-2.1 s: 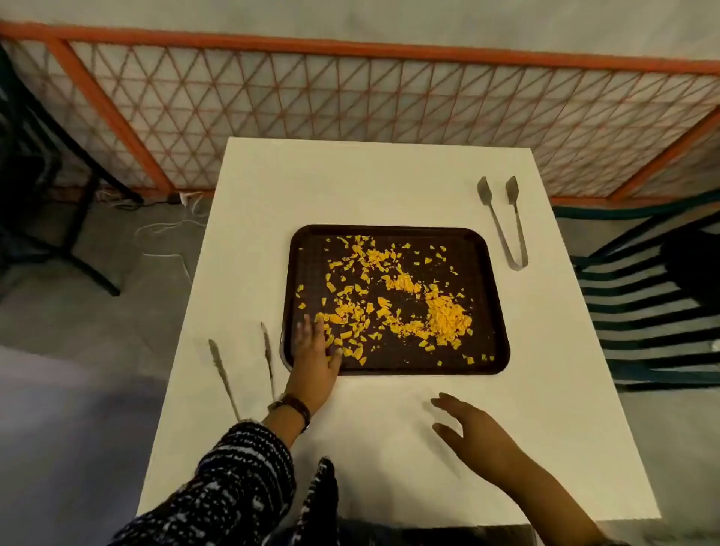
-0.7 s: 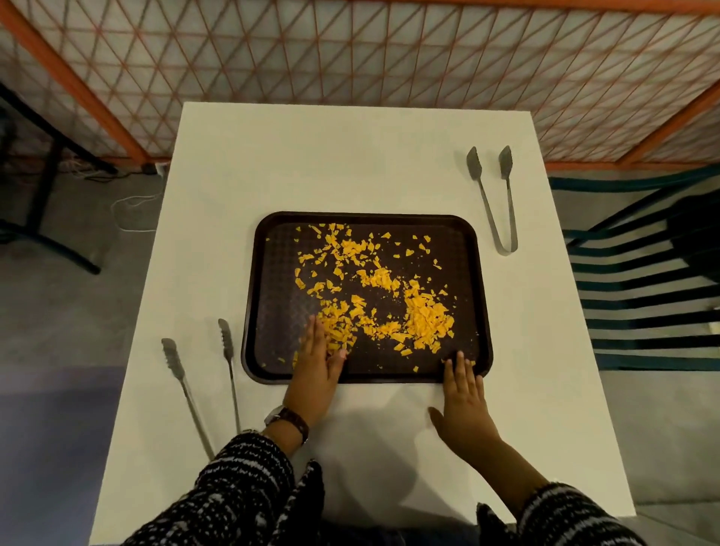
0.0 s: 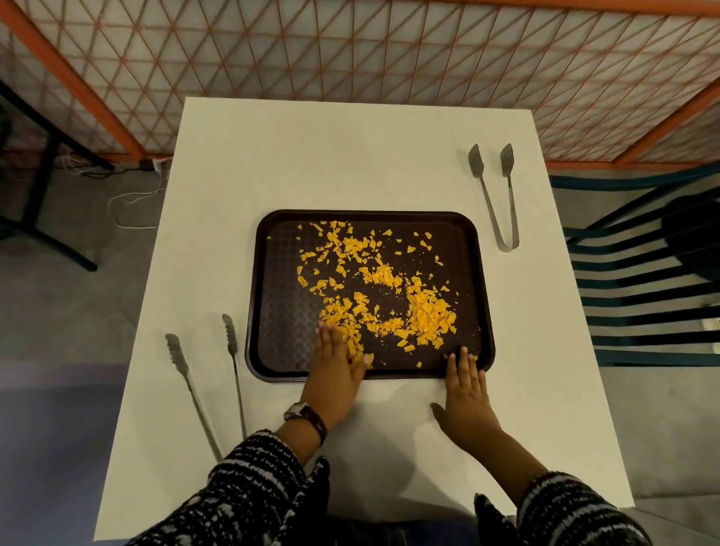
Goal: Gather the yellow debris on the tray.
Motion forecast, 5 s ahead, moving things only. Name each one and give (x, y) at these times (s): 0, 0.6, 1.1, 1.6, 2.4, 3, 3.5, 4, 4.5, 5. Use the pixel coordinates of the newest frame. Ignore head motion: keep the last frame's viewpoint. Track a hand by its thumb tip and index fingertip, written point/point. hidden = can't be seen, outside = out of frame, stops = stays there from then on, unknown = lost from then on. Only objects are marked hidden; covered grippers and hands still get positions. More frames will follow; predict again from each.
yellow debris flakes: (377, 293) (388, 295) (380, 299) (378, 303) (375, 300) (370, 302) (368, 300) (371, 305) stops
left hand: (366, 351)/(330, 320) (365, 321)/(347, 286) (327, 339)/(307, 303) (336, 352)/(307, 316) (335, 357)/(311, 318) (334, 357)/(310, 319) (324, 319)/(301, 287) (317, 248)/(289, 227) (316, 256)/(289, 230) (369, 291)/(363, 259)
right hand: (431, 396)/(455, 350) (434, 394)/(456, 350) (427, 356)/(469, 338) (384, 353)/(407, 327) (434, 304)/(463, 286) (426, 289)/(455, 271) (411, 312)/(430, 286) (422, 341)/(445, 311) stops

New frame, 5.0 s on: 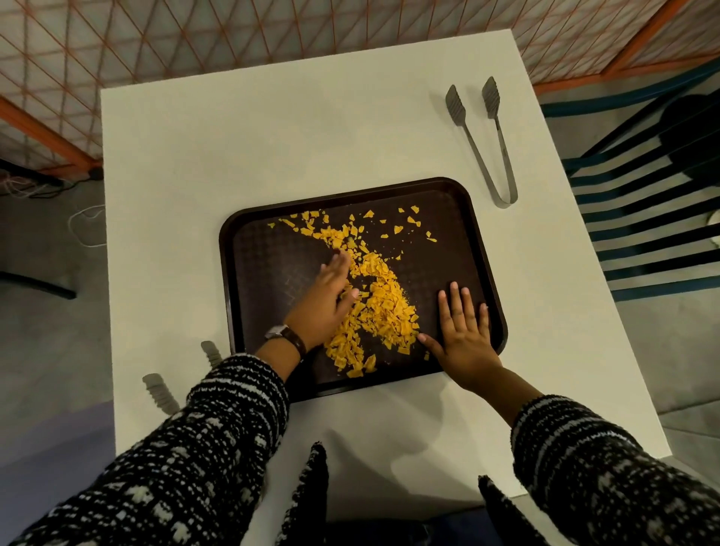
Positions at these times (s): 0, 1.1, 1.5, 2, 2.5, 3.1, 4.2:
left hand: (358, 286)/(345, 249) (284, 249)/(247, 230) (362, 295)/(353, 260) (306, 295)/(289, 268) (306, 293)/(289, 267) (305, 293)/(288, 267) (326, 248)/(300, 218)
right hand: (421, 333)/(443, 292) (421, 335)/(444, 292) (420, 333)/(445, 293) (418, 234)/(436, 208) (389, 252)/(390, 225) (368, 243)/(361, 224) (416, 277)/(419, 254)

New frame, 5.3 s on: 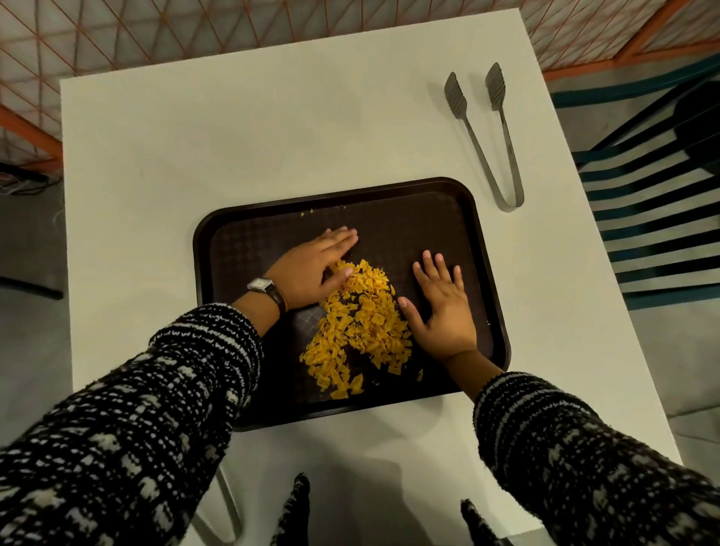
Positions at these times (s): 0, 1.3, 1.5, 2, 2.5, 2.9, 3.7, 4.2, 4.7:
left hand: (351, 266)/(353, 231) (346, 260)/(342, 225) (355, 244)/(348, 209) (327, 301)/(326, 270) (312, 331)/(297, 293) (316, 337)/(298, 295) (322, 338)/(298, 294) (326, 401)/(317, 311) (360, 395)/(344, 305)
right hand: (400, 295)/(415, 262) (399, 294)/(416, 260) (400, 295)/(415, 262) (402, 294)/(415, 261) (428, 382)/(420, 295) (386, 364)/(381, 273) (389, 363)/(398, 270) (404, 323)/(426, 276) (412, 316)/(426, 277)

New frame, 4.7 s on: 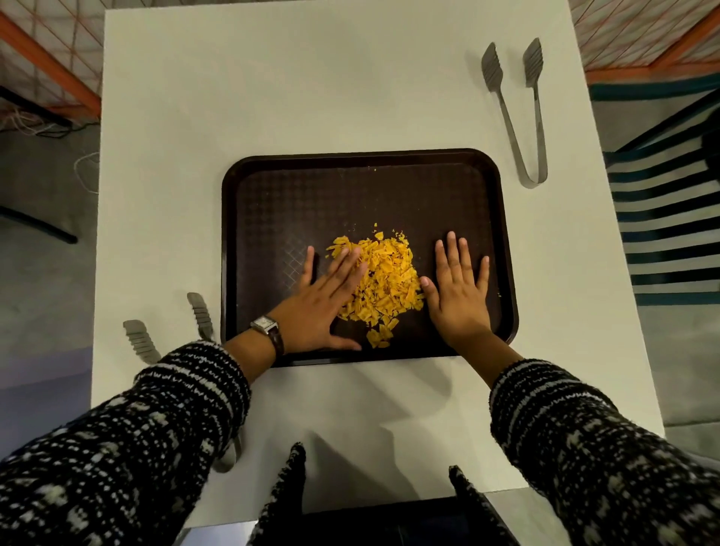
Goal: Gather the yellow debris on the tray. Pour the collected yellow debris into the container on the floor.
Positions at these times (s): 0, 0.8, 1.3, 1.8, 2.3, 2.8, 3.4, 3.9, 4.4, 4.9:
yellow debris flakes: (382, 281) (384, 299) (394, 331) (397, 331) (399, 320) (398, 305) (388, 312) (396, 284) (461, 334) (553, 485)
dark brown plastic tray: (368, 254) (368, 254) (376, 316) stops
left hand: (367, 343)/(361, 257) (380, 312)/(348, 245) (383, 339)/(367, 287) (397, 332)/(387, 285) (389, 330)/(382, 294) (404, 322)/(396, 291) (369, 302)/(391, 284) (372, 288)/(397, 266) (498, 430)/(518, 390) outside
right hand: (425, 274)/(442, 242) (431, 300)/(449, 266) (405, 406)/(432, 317) (422, 341)/(446, 306) (406, 332)/(420, 299) (404, 320)/(396, 293) (408, 307)/(391, 284) (422, 291)/(397, 268) (564, 433)/(525, 392) outside

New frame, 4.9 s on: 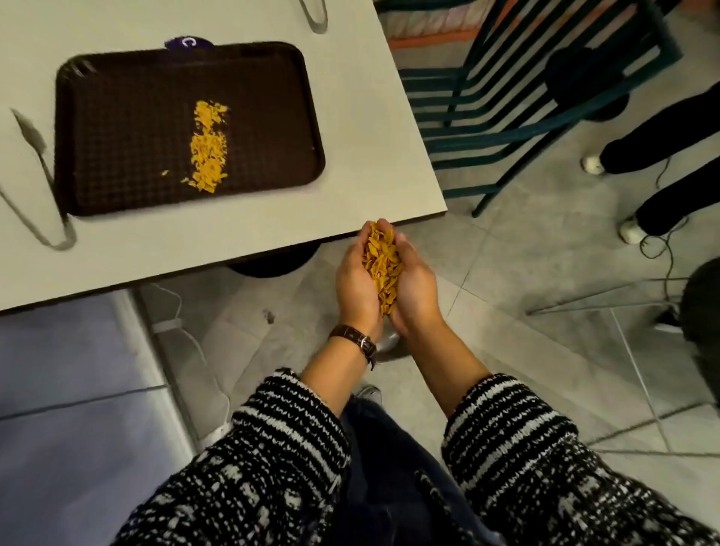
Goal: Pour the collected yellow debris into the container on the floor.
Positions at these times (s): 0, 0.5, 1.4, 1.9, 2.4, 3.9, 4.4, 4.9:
yellow debris flakes: (382, 267) (400, 336) (379, 325) (379, 325) (379, 325) (284, 211) (289, 220) (300, 210)
left hand: (362, 243)/(375, 231) (400, 309)/(412, 308) (411, 306)/(415, 310) (406, 318)/(401, 326) (410, 291)/(419, 290) (126, 134)/(144, 134) (116, 136)/(134, 136) (113, 133)/(129, 131)
right hand: (396, 241)/(377, 225) (414, 315)/(405, 304) (432, 310)/(409, 307) (443, 304)/(416, 295) (439, 288)/(424, 281) (182, 189)/(191, 127) (185, 160)/(186, 121) (159, 187)/(160, 135)

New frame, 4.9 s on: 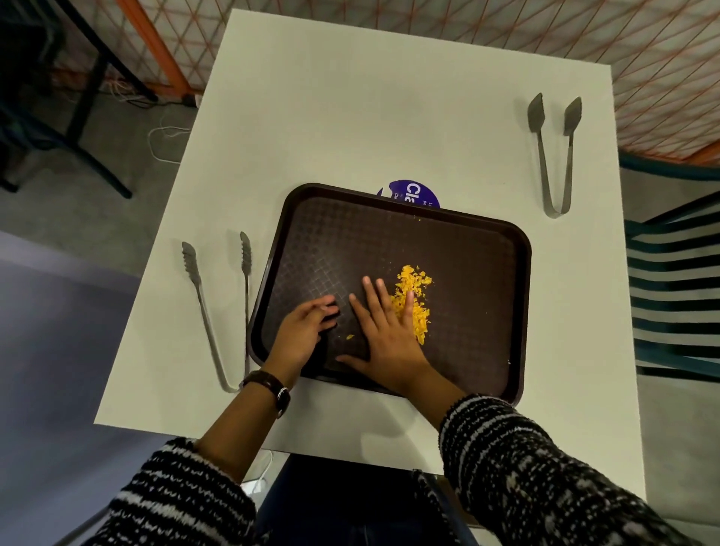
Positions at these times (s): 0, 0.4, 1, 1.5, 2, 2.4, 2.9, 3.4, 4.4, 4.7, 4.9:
yellow debris flakes: (413, 303) (394, 300) (397, 294) (406, 305) (403, 309) (388, 305) (353, 303) (352, 302) (406, 317) (433, 371) (437, 415)
left hand: (326, 304)/(337, 295) (319, 309)/(333, 302) (321, 308)/(331, 304) (436, 312)/(415, 262) (421, 301)/(433, 293) (391, 273)/(395, 258) (346, 274)/(362, 267) (338, 276)/(358, 268) (443, 356)/(469, 351) (522, 494)/(562, 509) outside
right hand: (339, 353)/(357, 293) (379, 304)/(406, 263) (389, 302)/(425, 249) (443, 312)/(459, 292) (468, 319)/(482, 302) (415, 309)/(444, 280) (371, 301)/(372, 277) (397, 306)/(384, 288) (505, 383)/(494, 370) (611, 541)/(593, 523) outside

